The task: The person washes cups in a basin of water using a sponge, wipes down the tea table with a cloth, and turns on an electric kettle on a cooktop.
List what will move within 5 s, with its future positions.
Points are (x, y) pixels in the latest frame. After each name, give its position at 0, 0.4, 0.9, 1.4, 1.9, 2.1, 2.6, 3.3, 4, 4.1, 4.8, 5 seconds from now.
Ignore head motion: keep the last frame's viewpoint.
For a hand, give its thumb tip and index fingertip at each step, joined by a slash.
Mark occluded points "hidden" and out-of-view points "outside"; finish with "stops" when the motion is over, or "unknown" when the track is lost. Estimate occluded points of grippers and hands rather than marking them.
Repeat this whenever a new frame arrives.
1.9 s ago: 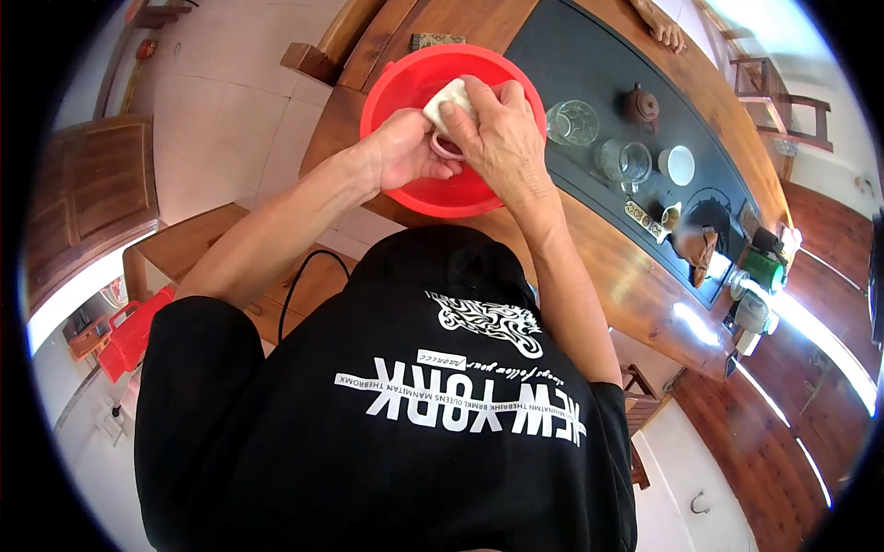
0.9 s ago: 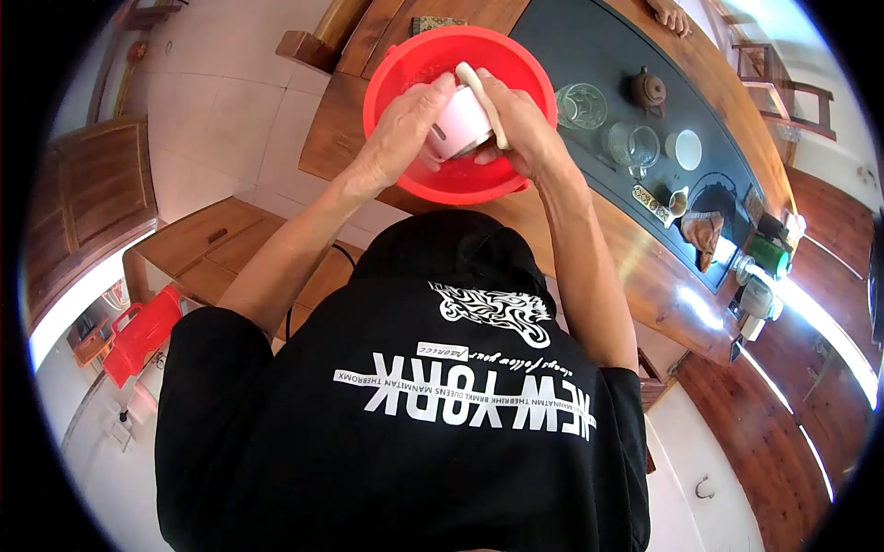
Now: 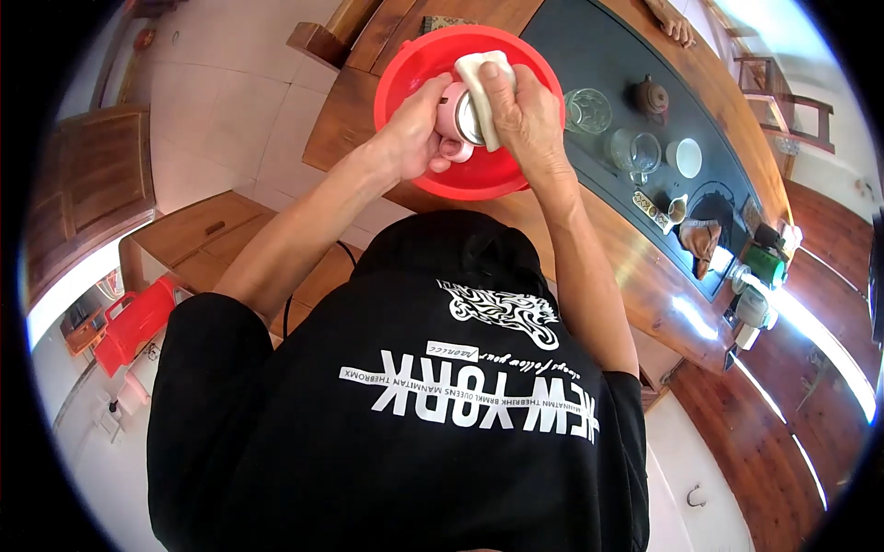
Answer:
pink mug with steel lining: (457, 116) (453, 115) (446, 114) (445, 101) (457, 116) (451, 113) (443, 114) (472, 113) (444, 109) (443, 103) (448, 116) (441, 99)
cream sponge: (482, 90) (479, 96) (480, 99) (477, 112) (495, 105) (484, 103) (475, 106) (512, 102) (531, 99) (522, 110) (483, 131) (482, 123)
left hand: (453, 73)/(480, 108) (442, 70)/(478, 98) (437, 75)/(468, 90) (432, 75)/(464, 83) (414, 58)/(467, 74) (433, 63)/(479, 84) (429, 83)/(458, 93) (444, 68)/(484, 98) (422, 69)/(453, 88) (423, 64)/(456, 79) (436, 68)/(460, 84) (430, 55)/(444, 66)
right hand: (478, 70)/(499, 91) (478, 79)/(489, 97) (473, 83)/(489, 90) (455, 124)/(481, 87) (492, 71)/(494, 99) (475, 82)/(490, 98) (469, 80)/(479, 100) (520, 68)/(490, 84) (537, 65)/(521, 63) (525, 73)/(510, 70) (476, 100)/(492, 53) (484, 105)/(502, 77)

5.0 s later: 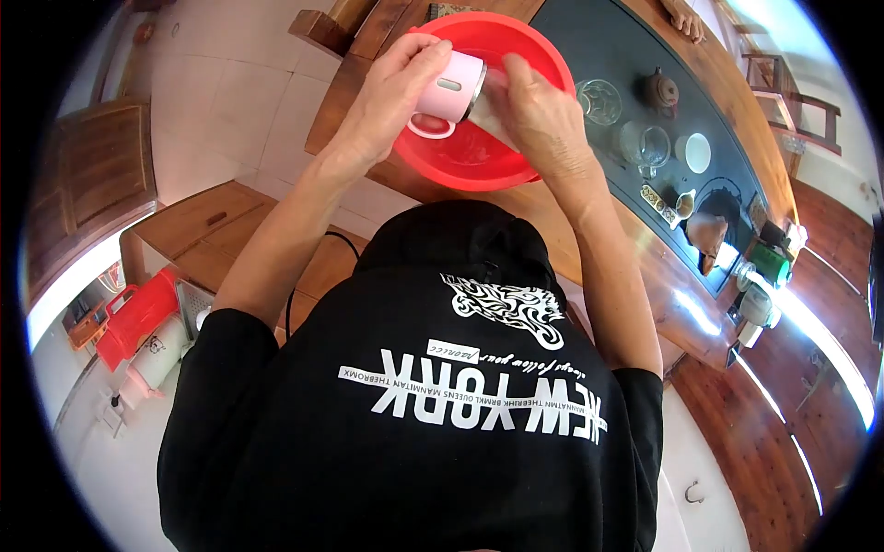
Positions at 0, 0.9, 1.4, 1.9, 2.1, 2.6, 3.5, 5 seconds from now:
pink mug with steel lining: (449, 87) (454, 121) (468, 100) (460, 96) (458, 86) (452, 74) (676, 188) (669, 181)
cream sponge: (490, 112) hidden hidden (458, 132) (480, 108) stops
left hand: (438, 41)/(452, 53) (509, 78)/(510, 94) (502, 63)/(499, 80) (474, 93)/(470, 54) (469, 86)/(462, 45) (451, 56)/(449, 35) (479, 115)/(485, 99) (453, 107)/(452, 88)
right hand: (493, 93)/(512, 65) (501, 120)/(529, 103) (511, 109)/(530, 97) (475, 131)/(485, 95) (488, 123)/(485, 105) (494, 57)/(471, 48) (671, 187)/(698, 186) (697, 261)/(715, 259)

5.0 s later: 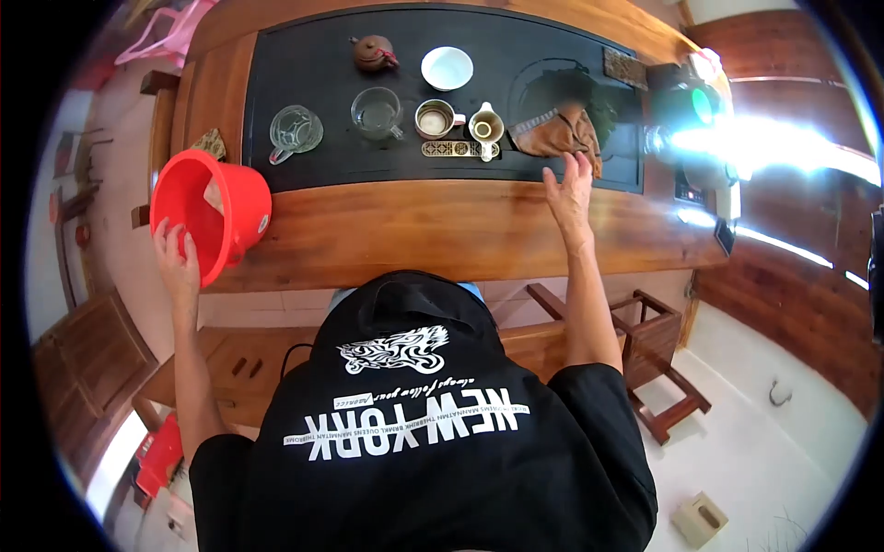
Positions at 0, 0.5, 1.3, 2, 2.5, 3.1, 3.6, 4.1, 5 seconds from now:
brown cloth: (559, 135) (559, 135) (559, 135) (552, 135) (557, 136) (583, 120) (575, 108) (586, 113) (596, 132)
left hand: (185, 234)/(180, 223) (190, 226)/(188, 220) (192, 231)/(200, 219) (194, 247)/(186, 232) (358, 251)/(359, 236) (419, 236)/(420, 224) (432, 240)/(432, 231) (442, 240)/(441, 230) (472, 227)/(471, 217)
right hand: (547, 170)/(568, 152) (564, 160)/(577, 138) (536, 189)/(553, 181) (563, 118)/(586, 104) (590, 121)/(603, 106) (619, 115)/(617, 115) (589, 145)/(587, 141) (609, 105)/(608, 100) (627, 157)/(637, 157)

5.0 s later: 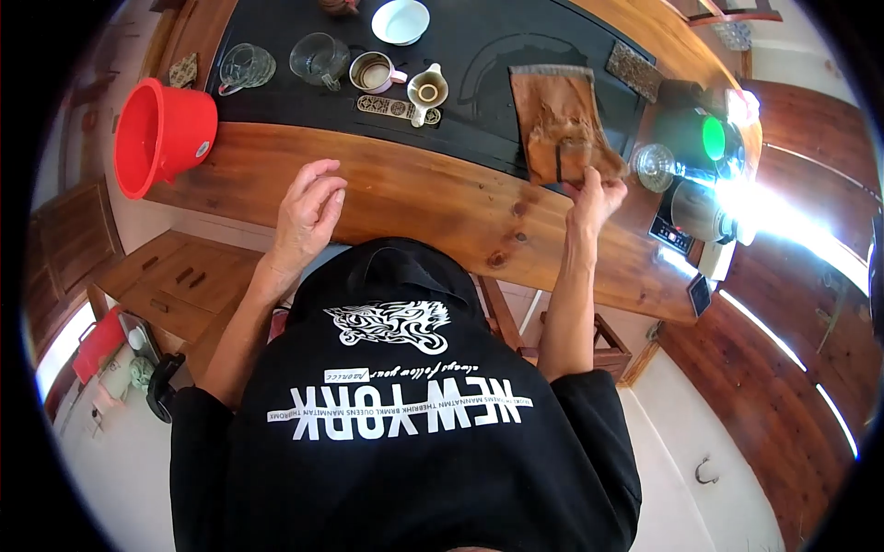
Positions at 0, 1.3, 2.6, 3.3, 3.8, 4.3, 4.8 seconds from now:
brown cloth: (561, 124) (543, 113) (558, 139) (574, 129) (562, 124) (550, 109) (566, 108)
left hand: (339, 193)/(342, 183) (355, 189)/(357, 181) (383, 195)/(382, 181) (538, 168)/(540, 137) (521, 135)/(528, 125) (515, 100)/(507, 97) (539, 127)/(556, 102)
right hand: (589, 163)/(606, 168) (566, 123)/(554, 118) (524, 249)/(532, 241) (599, 173)/(601, 161) (599, 150)/(599, 138) (590, 106)/(599, 96) (604, 115)/(621, 102)

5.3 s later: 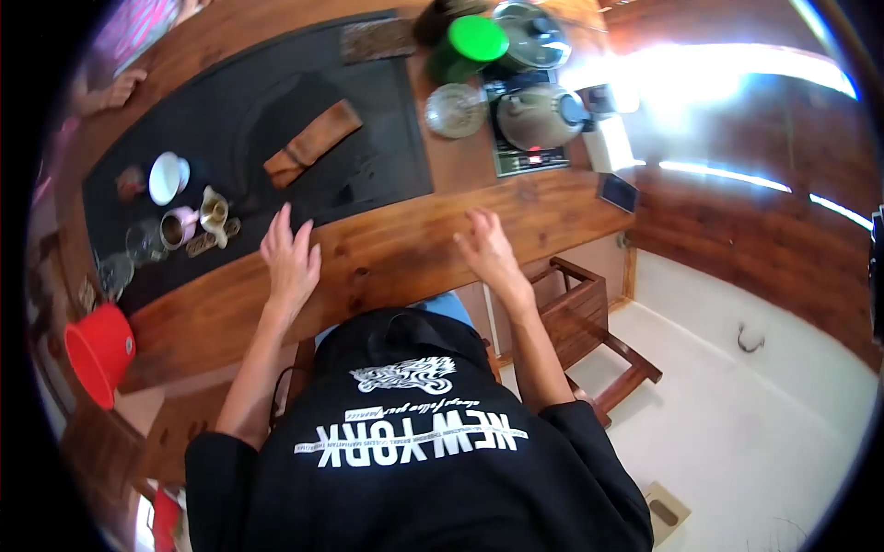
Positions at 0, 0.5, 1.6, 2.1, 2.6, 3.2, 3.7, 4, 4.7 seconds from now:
hinged kettle lid: (564, 109) (564, 109) (564, 109) (564, 109) (584, 108) (615, 117) stops
left hand: (312, 247)/(309, 223) (356, 261)/(351, 239) (429, 261)/(424, 242) (416, 258)/(407, 264) (405, 249)/(397, 255) (402, 247)/(394, 255) (401, 247)/(394, 253) (401, 244)/(393, 252) (404, 238)/(392, 252)
right hand: (458, 236)/(471, 212) (566, 245)/(569, 231) (579, 300)/(578, 299) (600, 123)/(602, 116) (600, 113)/(585, 113) (598, 117)/(589, 111) (581, 157)/(579, 152) (556, 185)/(557, 184) (550, 179)/(550, 179)

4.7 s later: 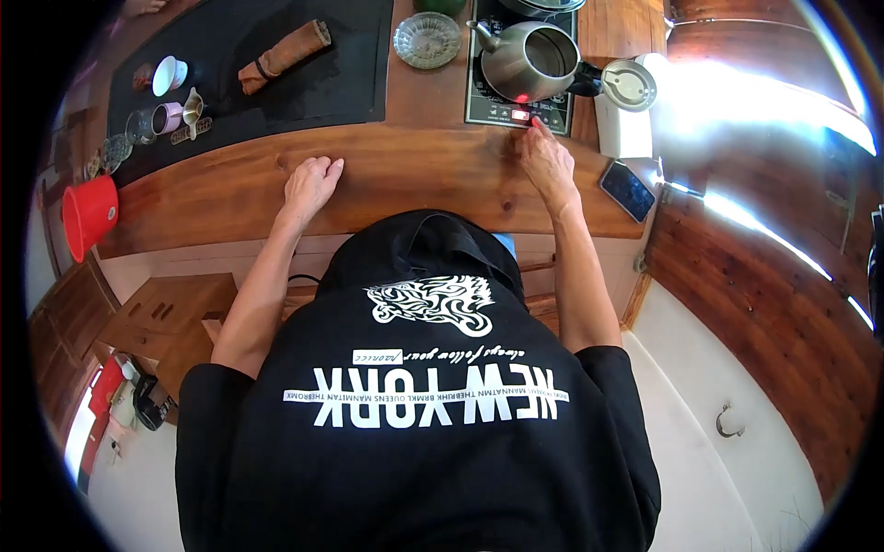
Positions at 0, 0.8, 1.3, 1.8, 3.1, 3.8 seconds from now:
right hand: (528, 139)/(531, 140) (530, 153)/(534, 155) (531, 157)/(534, 155) (528, 163)/(532, 161) stops

